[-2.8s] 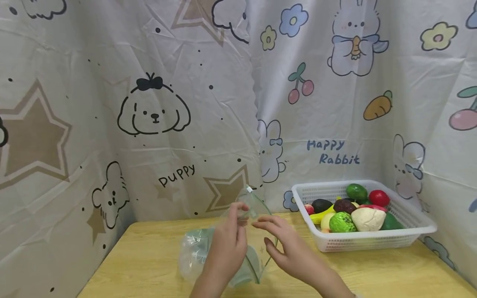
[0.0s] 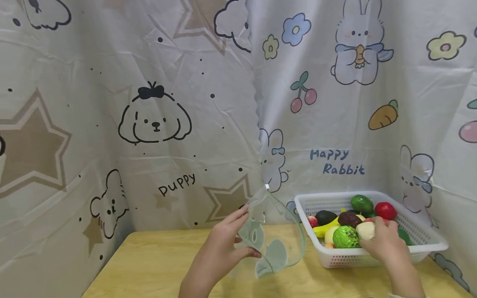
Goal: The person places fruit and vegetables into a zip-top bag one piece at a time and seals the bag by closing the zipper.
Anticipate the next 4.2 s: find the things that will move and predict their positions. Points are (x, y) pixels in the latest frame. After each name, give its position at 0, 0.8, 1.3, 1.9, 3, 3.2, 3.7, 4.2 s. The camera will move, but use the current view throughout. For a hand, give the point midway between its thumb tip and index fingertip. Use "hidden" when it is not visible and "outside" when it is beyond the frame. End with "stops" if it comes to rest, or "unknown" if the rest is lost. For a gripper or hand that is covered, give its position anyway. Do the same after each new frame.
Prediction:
white garlic bulb: (368, 231) (291, 217) (257, 268) (252, 266) stops
bumpy green custard apple: (345, 238) (345, 238) (345, 238) (345, 238) (342, 230) (336, 216) (296, 209) (262, 218)
left hand: (251, 228) (254, 222) (258, 220) stops
right hand: (357, 225) (286, 221) (283, 221) (331, 204) (331, 223) (325, 208) (291, 212) (271, 222)

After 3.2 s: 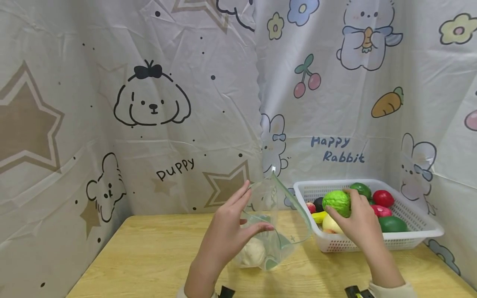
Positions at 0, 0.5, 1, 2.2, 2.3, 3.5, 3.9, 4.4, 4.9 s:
clear zip-top bag: (272, 225) (270, 225) (269, 227) (268, 192) (264, 211) (274, 210) (272, 211) (273, 208) (270, 203)
white garlic bulb: (252, 252) (253, 253) (253, 253) (280, 240) (252, 267) hidden hidden (242, 243) (244, 239)
bumpy green custard apple: (337, 204) (301, 197) (265, 206) (277, 214) (259, 243) (248, 219) (250, 219) (253, 226) (255, 218)
dark red wrinkled date: (353, 208) (353, 208) (353, 208) hidden hidden (345, 206) (345, 207) (339, 187) (311, 180)
left hand: (257, 204) (259, 204) (260, 205) (235, 185) (233, 185) (257, 206) (258, 211) (253, 217) (255, 215)
right hand: (326, 196) (294, 200) (274, 209) unknown

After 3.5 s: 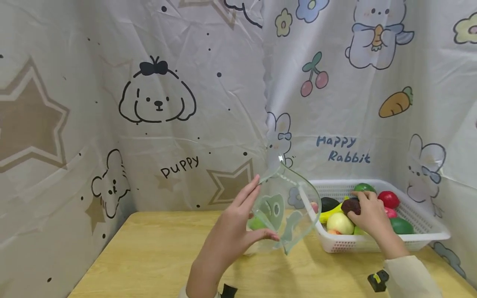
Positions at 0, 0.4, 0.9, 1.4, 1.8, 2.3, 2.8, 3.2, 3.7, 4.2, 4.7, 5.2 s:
dark red wrinkled date: (351, 207) (350, 208) (347, 189) (321, 183) (306, 190) (273, 230) (271, 226) stops
pale yellow pear: (340, 224) (340, 224) (340, 224) (340, 224) (340, 224) (340, 224) (340, 224) (340, 224) (340, 224) (340, 224) (335, 234) (334, 232)
white plastic basket: (372, 221) (372, 221) (372, 221) (372, 221) (372, 221) (372, 221) (372, 221) (372, 221) (373, 222) (374, 231) stops
left hand: (264, 207) (265, 212) (261, 218) (262, 216) (266, 216) (267, 216) (268, 203) (266, 197) stops
right hand: (340, 201) (339, 207) (338, 184) (316, 187) (301, 194) (302, 192) (333, 182) (334, 200) (331, 241) (326, 240) (325, 231) (324, 228)

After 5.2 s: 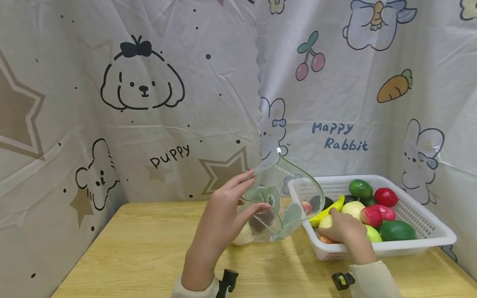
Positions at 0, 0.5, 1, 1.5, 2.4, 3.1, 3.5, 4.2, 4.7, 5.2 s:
clear zip-top bag: (278, 201) (277, 201) (278, 202) (274, 203) (265, 203) (267, 201) (269, 212) (247, 192) (250, 199) (243, 218)
white garlic bulb: (243, 234) (243, 235) (243, 236) (244, 236) (241, 237) hidden hidden (231, 232) (238, 254) (221, 281)
bumpy green custard apple: hidden hidden hidden hidden hidden hidden (246, 210) (238, 210) (239, 225) (226, 251)
dark red wrinkled date: (261, 220) (261, 220) (261, 221) (262, 222) (258, 223) hidden hidden (253, 204) (255, 218) (247, 245)
pale yellow pear: (328, 223) (335, 215) (350, 181) (324, 186) (276, 195) (237, 228) (228, 236) (243, 224) (226, 242) (207, 288)
left hand: (258, 191) (257, 190) (258, 190) (260, 190) (258, 190) (257, 190) (257, 190) (237, 179) (219, 185) (228, 190)
right hand: (318, 218) (320, 208) (334, 172) (305, 181) (284, 194) (282, 192) (272, 212) (266, 188) (271, 164) (266, 178)

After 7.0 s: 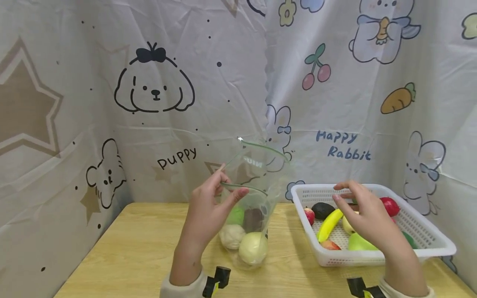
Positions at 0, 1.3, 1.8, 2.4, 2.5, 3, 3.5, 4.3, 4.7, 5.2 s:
clear zip-top bag: (252, 201) (253, 201) (254, 200) (240, 200) (237, 202) (245, 203) (262, 215) (274, 224) (276, 220) (278, 219)
white garlic bulb: (232, 237) (235, 236) (235, 237) (228, 246) (224, 249) (221, 250) (242, 260) (247, 260) (244, 259) (246, 254)
bumpy green custard apple: (236, 216) (237, 215) (238, 216) (223, 225) (217, 229) (229, 233) (242, 237) hidden hidden hidden
dark red wrinkled date: (253, 219) (255, 219) (255, 218) (240, 223) (234, 226) (231, 228) (254, 239) hidden hidden hidden
pale yellow pear: (253, 248) (255, 247) (256, 246) (254, 251) (251, 253) (245, 255) (270, 271) stops
light green apple: (361, 243) (343, 233) (338, 229) (343, 201) (345, 199) (350, 194) (350, 187) (331, 179) (294, 222) (288, 228)
left hand: (235, 189) (234, 173) (233, 171) (215, 167) (209, 166) (222, 164) (248, 172) (268, 179) (268, 180) (270, 206)
right hand: (323, 192) (336, 228) (328, 224) (331, 198) (331, 196) (334, 191) (334, 185) (312, 184) (299, 194) (314, 186)

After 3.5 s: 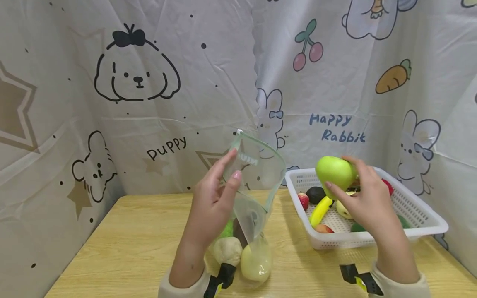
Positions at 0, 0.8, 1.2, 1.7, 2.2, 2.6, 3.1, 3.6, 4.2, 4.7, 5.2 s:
clear zip-top bag: (248, 205) (260, 213) (264, 210) (266, 208) (262, 207) (262, 202) (262, 203) (259, 204) (250, 204) (255, 203) (255, 203)
white garlic bulb: (227, 251) (232, 251) (231, 250) (233, 244) (242, 237) (240, 232) (239, 234) (237, 237) stops
bumpy green custard apple: (227, 228) hidden hidden hidden hidden (250, 210) (248, 211) (244, 213) stops
light green apple: (335, 173) (301, 166) (261, 219) (257, 224) (262, 225) (261, 219) (260, 217) (259, 220) (255, 221) stops
yellow banana: (321, 210) (321, 210) (321, 210) (321, 210) (321, 210) (321, 210) (321, 210) (321, 210) (327, 198) (334, 199) (326, 196)
left hand: (233, 161) (254, 167) (253, 168) (256, 195) (228, 166) (231, 159) (243, 169) (231, 172) (214, 166) (229, 170) (229, 170)
right hand: (325, 170) (300, 171) (288, 182) (303, 173) (292, 167) (298, 166) (316, 169) (300, 209) (305, 213) (317, 202) (324, 187)

